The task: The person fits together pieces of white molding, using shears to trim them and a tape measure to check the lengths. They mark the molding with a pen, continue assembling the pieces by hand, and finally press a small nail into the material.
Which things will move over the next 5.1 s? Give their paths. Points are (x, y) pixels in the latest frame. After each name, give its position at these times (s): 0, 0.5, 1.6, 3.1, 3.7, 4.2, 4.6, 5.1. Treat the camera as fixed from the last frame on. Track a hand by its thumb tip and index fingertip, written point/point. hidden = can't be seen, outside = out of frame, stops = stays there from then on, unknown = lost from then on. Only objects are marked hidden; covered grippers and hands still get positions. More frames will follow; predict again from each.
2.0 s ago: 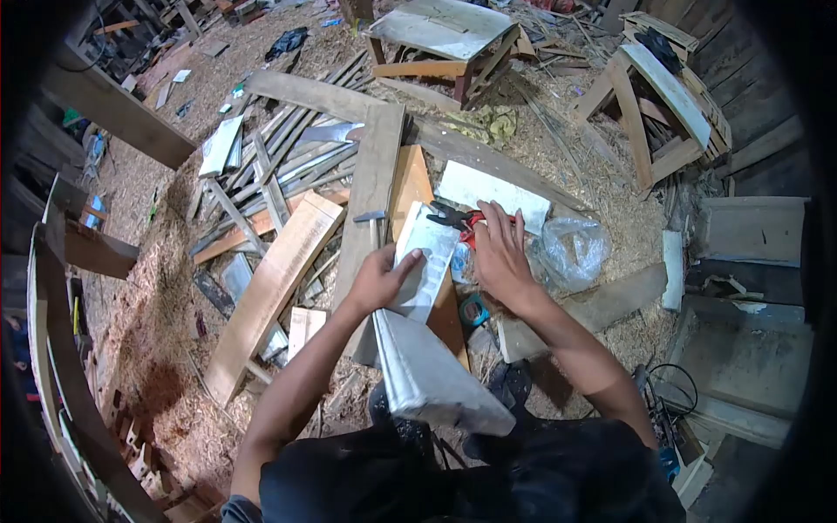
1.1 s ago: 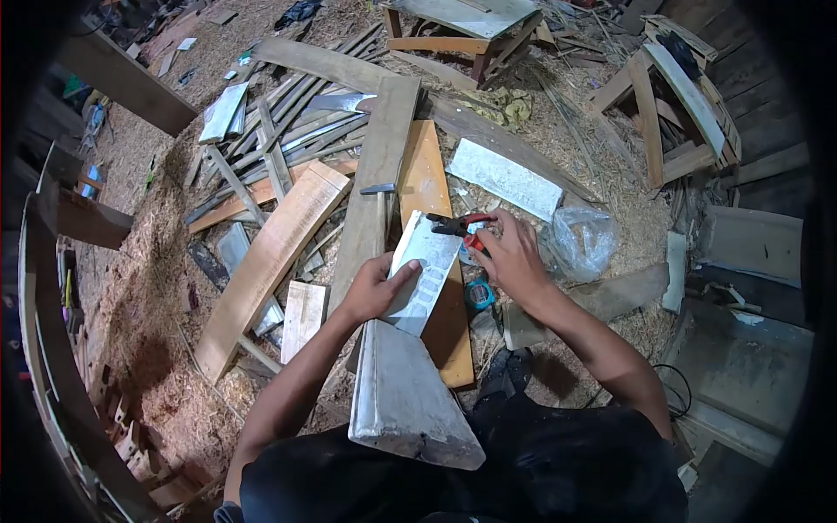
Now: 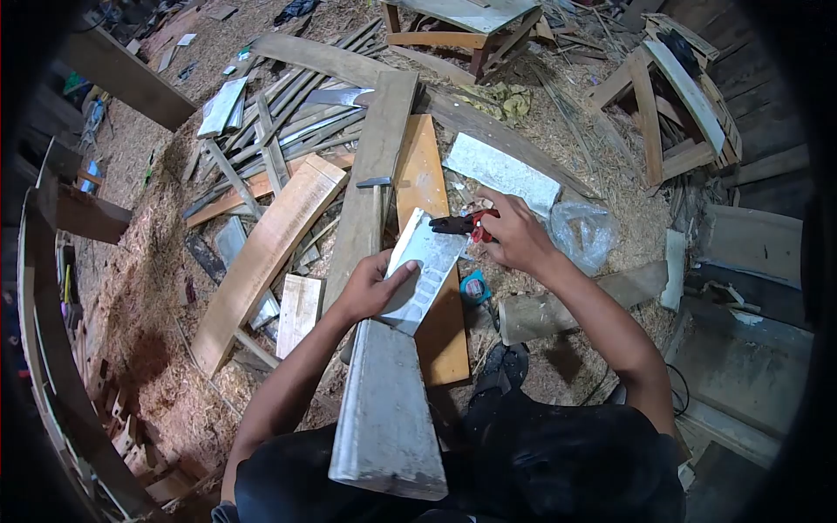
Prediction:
T-shaped white molding assembly: (395, 332) (396, 325) (357, 312) (393, 276) (386, 242) (383, 222) (411, 187) (412, 189)
red-handled pliers: (471, 225) (468, 238) (500, 258) (452, 209) (500, 202) (527, 195) (509, 208) (506, 211)
left hand: (414, 265)/(412, 269) (408, 258)/(405, 265) (391, 258)/(395, 269) (418, 250)/(422, 257) (341, 184)/(364, 213) (335, 167)/(357, 198) (325, 175)/(351, 164) (353, 206)/(354, 211)
right hand: (487, 239)/(491, 228) (477, 254)/(485, 241) (509, 311)/(483, 285) (433, 222)/(437, 217) (477, 200)/(483, 201) (504, 193)/(507, 185) (494, 200)/(494, 201) (490, 203)/(494, 205)

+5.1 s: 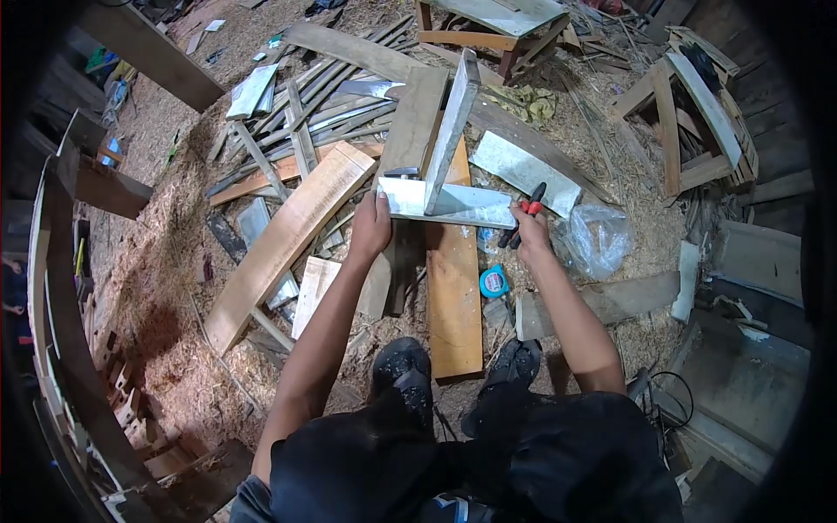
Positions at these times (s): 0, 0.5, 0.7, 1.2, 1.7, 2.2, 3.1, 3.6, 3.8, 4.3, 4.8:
T-shaped white molding assembly: (439, 180) (434, 184) (432, 185) (445, 192) (464, 199) (426, 202) (451, 192) (450, 190) (450, 190) (447, 202) (425, 201)
red-handled pliers: (528, 209) (533, 208) (544, 203) (567, 162) (586, 167) (516, 205) (499, 237) (507, 217) (510, 210) (517, 193) (525, 214)
left hand: (382, 192)/(382, 198) (380, 195)/(378, 204) (382, 203)/(388, 212) (417, 222)/(433, 233) (463, 244)/(442, 202) (469, 230)/(452, 215) (439, 218)/(426, 193) (404, 185)/(419, 180) (402, 184)/(417, 178) (409, 198)/(408, 195) (385, 173)/(390, 192)
right hand: (513, 200)/(517, 202) (516, 198)/(521, 201) (526, 193)/(526, 194) (543, 148)/(539, 143) (564, 156)/(554, 147) (482, 207)/(498, 193) (464, 228)/(492, 202) (469, 210)/(480, 193) (470, 213)/(478, 197) (491, 192)/(496, 198) (515, 211)/(531, 188)

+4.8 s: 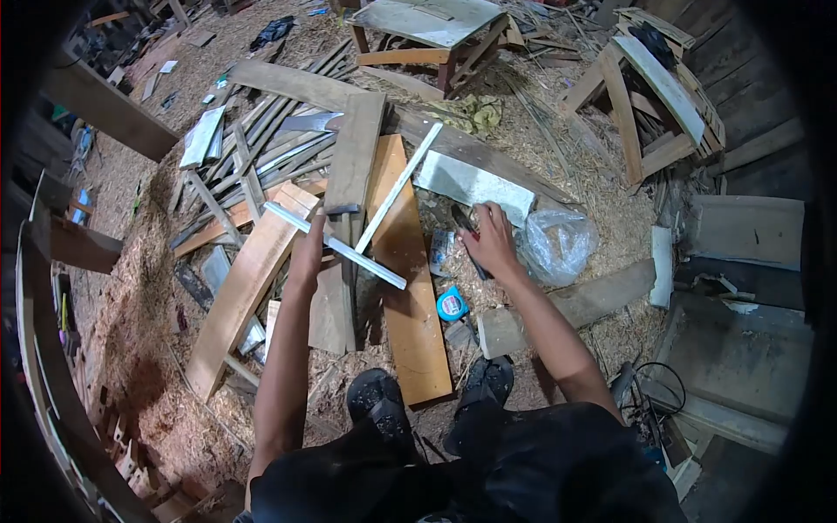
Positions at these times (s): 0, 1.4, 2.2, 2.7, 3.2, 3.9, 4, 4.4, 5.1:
T-shaped white molding assembly: (369, 235) (366, 263) (363, 280) (373, 289) (380, 289) (390, 288) (388, 287) (381, 283) (376, 277)
white molding board: (476, 187) (515, 74) (439, 169) (403, 184) (411, 190) (433, 194) (421, 193) (393, 187) (392, 181)
left hand: (324, 214)/(334, 231) (318, 251)/(314, 234) (328, 255)/(322, 236) (347, 271)/(331, 229) (374, 293)/(338, 251) (380, 297)/(347, 255) (377, 294)/(348, 256) (366, 284)/(344, 261) (346, 245)/(348, 237)
right hand: (464, 230)/(478, 205) (530, 62)/(527, 66) (447, 139)/(412, 133) (401, 186)/(388, 144) (409, 227)/(402, 202) (423, 232)/(416, 215) (416, 234)/(408, 215) (405, 244)/(403, 231) (403, 231)/(407, 230)

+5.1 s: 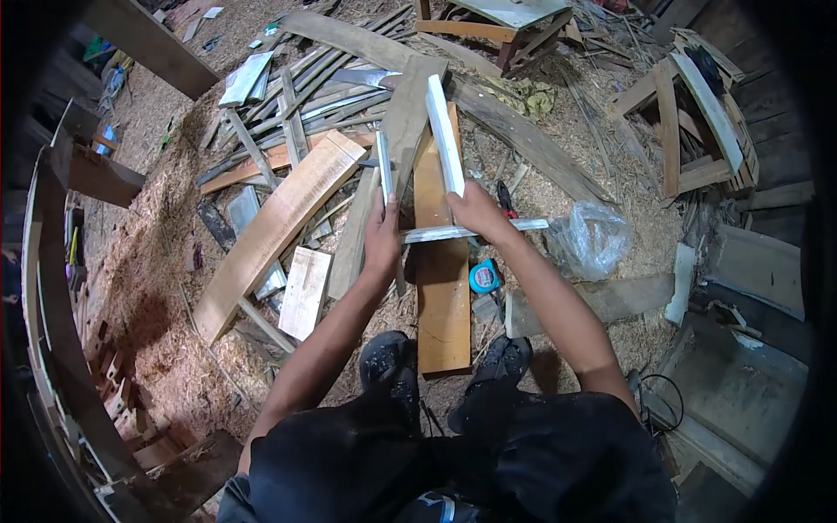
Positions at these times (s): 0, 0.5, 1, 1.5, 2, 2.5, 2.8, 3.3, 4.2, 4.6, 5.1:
white molding board: (446, 144) (455, 145) (455, 147) (457, 148) (454, 148) (450, 147) (452, 149) (464, 176) stops
blue and pink tape measure: (485, 277) (485, 277) (485, 277) (485, 277) (485, 277) (485, 277) (485, 277) (486, 274) (438, 285) (414, 300) (406, 333)
right hand: (449, 195)/(452, 195) (455, 193)/(464, 203) (453, 194)/(463, 204) (453, 195)/(462, 203) (453, 194)/(465, 204) (451, 196)/(462, 205) (450, 193)/(461, 202) (468, 268)/(475, 244) (447, 288)/(441, 263) (412, 303)/(415, 277) (400, 328)/(400, 316)

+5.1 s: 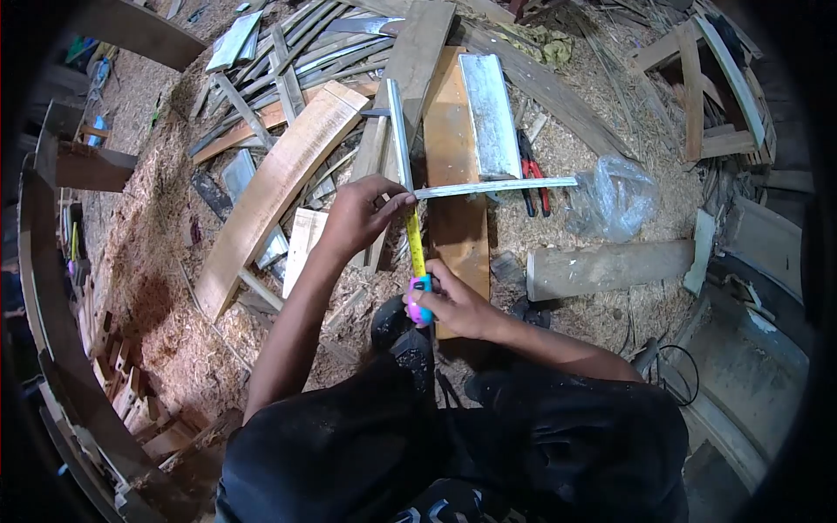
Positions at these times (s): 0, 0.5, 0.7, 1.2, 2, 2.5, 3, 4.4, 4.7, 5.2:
T-shaped white molding assembly: (429, 192) (429, 192) (429, 192) (429, 192) (424, 196) (420, 143) (429, 153) (431, 157) (431, 158) (419, 151)
blue and pink tape measure: (420, 298) (423, 294) (428, 294) (419, 291) (504, 260) (474, 286) (476, 272) (472, 275) (471, 276) (496, 266)
left hand: (409, 197)/(404, 192) (406, 199)/(399, 198) (402, 205)/(401, 202) (383, 214)/(388, 206) (414, 220)/(408, 202) (401, 206)/(397, 187) (416, 211)/(416, 190) (416, 212)/(418, 191) (415, 213)/(416, 192) (401, 203)/(401, 189)
right hand: (414, 294)/(414, 281) (419, 287)/(422, 277) (421, 288)/(427, 274) (399, 301)/(422, 274) (493, 265)/(488, 253) (469, 262)/(453, 269) (469, 243)/(460, 258) (463, 246)/(455, 262) (462, 247)/(454, 263) (486, 242)/(478, 242)

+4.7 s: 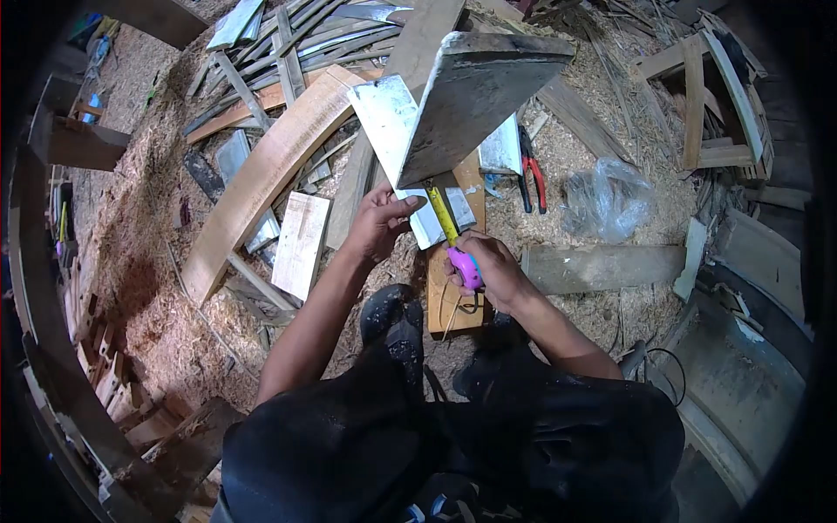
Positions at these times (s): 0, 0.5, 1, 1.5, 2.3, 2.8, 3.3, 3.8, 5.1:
T-shaped white molding assembly: (434, 146) (422, 139) (388, 90) (377, 105) (418, 120) (427, 125) (426, 127) (426, 125) (402, 136)
white molding board: (500, 141) (500, 141) (500, 141) (500, 141) (500, 141) (500, 141) (500, 141) (534, 101) (511, 131)
blue and pink tape measure: (466, 268) (491, 260) (507, 226) (501, 208) (496, 218) (492, 206) (514, 201) (526, 168) (504, 201)
left hand: (414, 201)/(416, 180) (400, 191)/(400, 176) (361, 132)/(367, 131) (367, 144)/(371, 136) (408, 150)/(389, 140) (420, 146)/(392, 123) (415, 151)/(387, 129) (413, 133)/(381, 120) (388, 158)/(388, 144)
right hand: (461, 238)/(452, 254) (484, 234)/(476, 234) (510, 201)/(498, 206) (497, 183)/(491, 186) (482, 212)/(487, 213) (478, 212)/(494, 186) (502, 199)/(515, 180) (506, 171)/(522, 157) (482, 202)/(490, 207)

